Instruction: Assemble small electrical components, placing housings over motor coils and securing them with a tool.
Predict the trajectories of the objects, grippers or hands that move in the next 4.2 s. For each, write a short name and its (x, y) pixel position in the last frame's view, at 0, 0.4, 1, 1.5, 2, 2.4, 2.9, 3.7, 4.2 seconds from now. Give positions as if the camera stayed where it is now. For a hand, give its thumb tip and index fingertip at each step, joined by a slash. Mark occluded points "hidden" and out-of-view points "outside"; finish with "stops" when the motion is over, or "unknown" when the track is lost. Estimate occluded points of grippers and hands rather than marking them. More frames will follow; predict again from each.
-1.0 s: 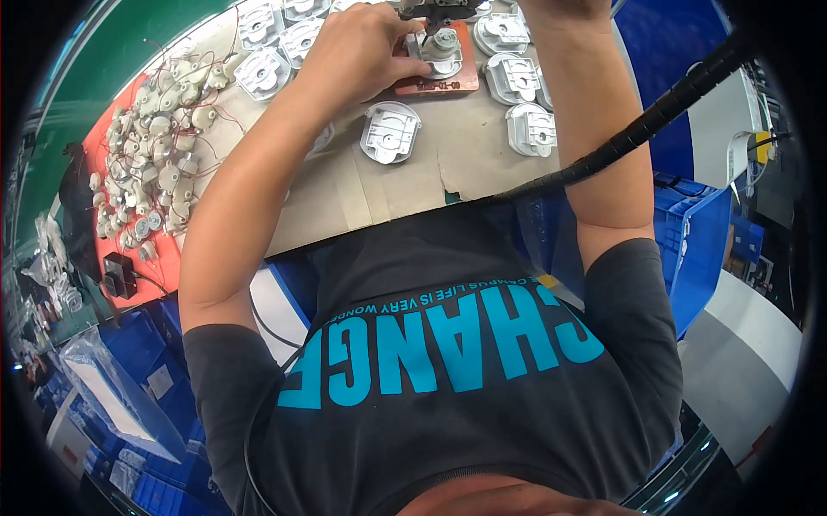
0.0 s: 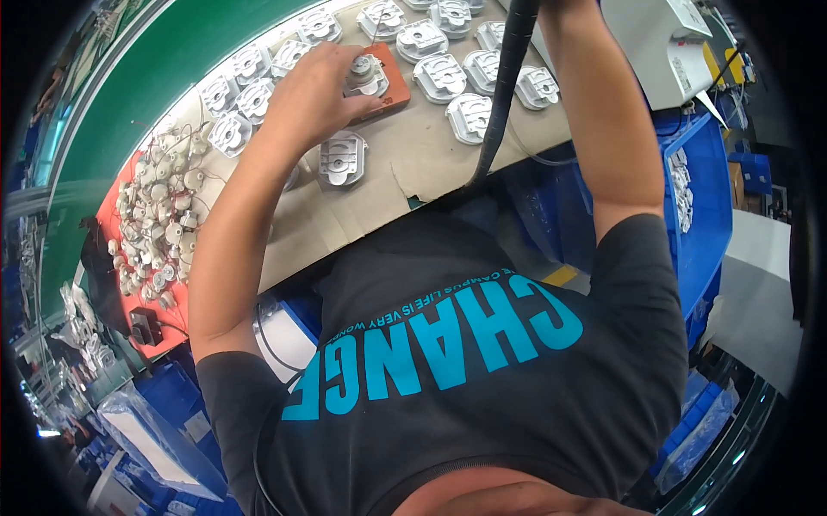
white housing with motor fitted: (366, 76) (365, 75) (157, 177) (208, 387) (279, 329) (278, 300) hidden hidden hidden
white plastic housing: (439, 79) (440, 78) (406, 58) (369, 63) (383, 47) (377, 50) (374, 49) (350, 69) (343, 72)
left hand: (372, 97)/(360, 47) (369, 94)/(358, 45) (170, 212)/(109, 177) (215, 385)/(198, 394) (286, 332)/(266, 330) (280, 308)/(272, 299) (279, 297)/(277, 297) (206, 359)/(202, 362) (194, 243)/(171, 246)

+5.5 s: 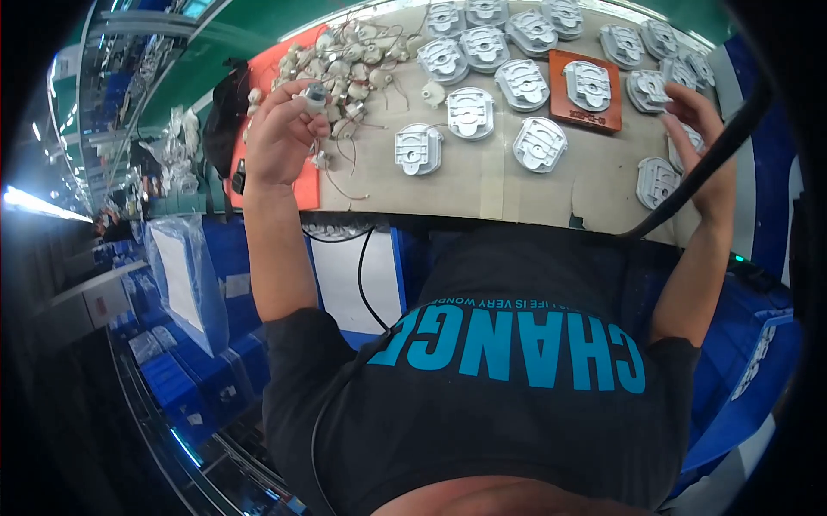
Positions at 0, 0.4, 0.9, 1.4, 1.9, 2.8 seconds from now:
small round motor with wires: (314, 95) (270, 120) (265, 104) outside (586, 54) (582, 69)
left hand: (291, 101)/(303, 84) (246, 139)/(268, 95) (244, 123)/(267, 73) outside (601, 59)/(587, 41) (581, 75)/(584, 54)
right hand: (667, 118)/(668, 88) (683, 137)/(684, 113) (720, 167)/(723, 142) (696, 166)/(701, 140) (698, 172)/(704, 150) (693, 174)/(698, 149)

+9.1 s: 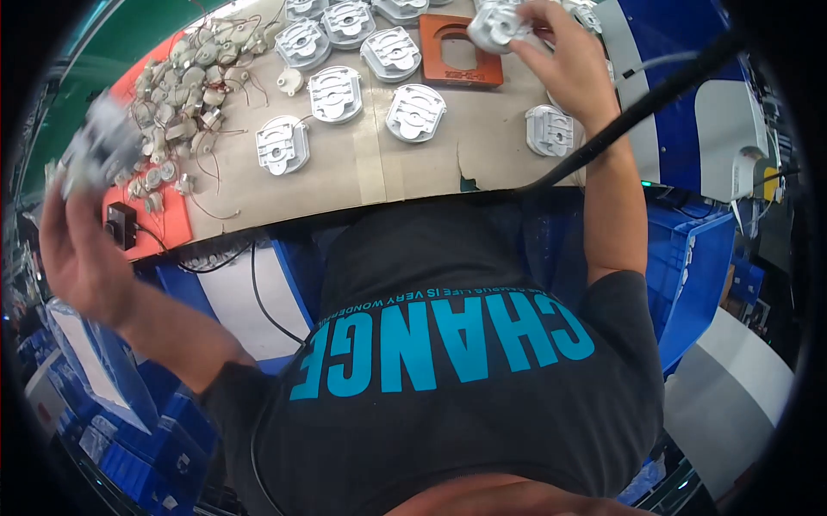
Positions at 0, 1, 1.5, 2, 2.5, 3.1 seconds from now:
white plastic housing: (106, 139) (214, 293) (206, 279) hidden hidden hidden
white plastic housing: (498, 26) (496, 38) (478, 39) (448, 45) stops
small round motor with wires: hidden hidden hidden (155, 202) (150, 188) (147, 220)
left hand: (74, 201)/(67, 178) (207, 294)/(208, 305) (200, 280)/(206, 293) (131, 249)/(129, 255) (187, 197)/(169, 188) (153, 223)/(137, 207)
right hand: (519, 39)/(528, 15) (545, 45)/(522, 11) (537, 52)/(518, 14) (517, 59)/(495, 20) (524, 71)/(506, 32) (508, 71)/(497, 36)

